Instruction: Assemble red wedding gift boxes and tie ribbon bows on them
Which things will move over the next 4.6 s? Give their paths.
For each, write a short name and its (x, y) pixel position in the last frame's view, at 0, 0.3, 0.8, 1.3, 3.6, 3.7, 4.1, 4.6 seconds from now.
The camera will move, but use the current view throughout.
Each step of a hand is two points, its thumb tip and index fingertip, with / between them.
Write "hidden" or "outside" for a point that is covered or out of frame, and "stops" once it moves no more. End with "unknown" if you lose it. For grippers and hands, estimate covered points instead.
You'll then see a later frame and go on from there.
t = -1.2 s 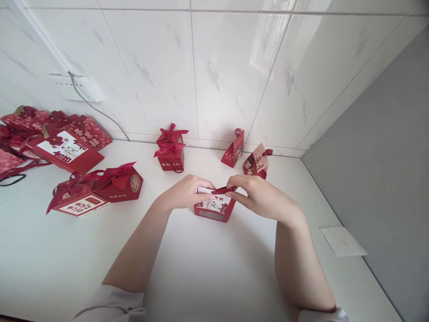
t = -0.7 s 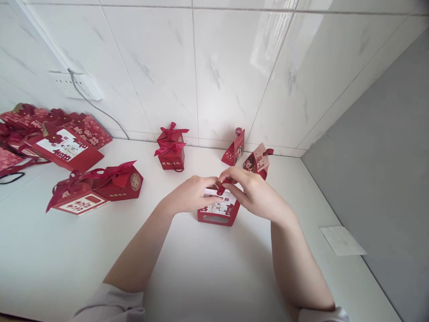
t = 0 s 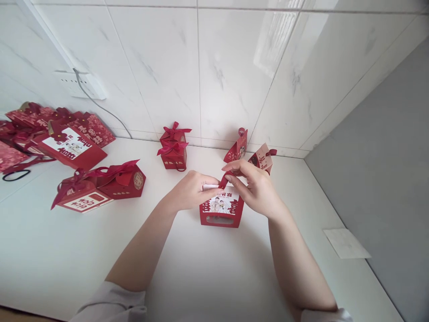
left hand: (222, 190)/(204, 196) (221, 191)/(202, 194) (222, 190)/(218, 194) (224, 190)/(219, 193) (215, 183)/(219, 186) (215, 184)/(219, 187) (216, 187)/(216, 191) (216, 187)/(213, 193)
right hand: (232, 176)/(225, 173) (229, 178)/(224, 169) (227, 187)/(229, 191) (227, 186)/(228, 190) unknown

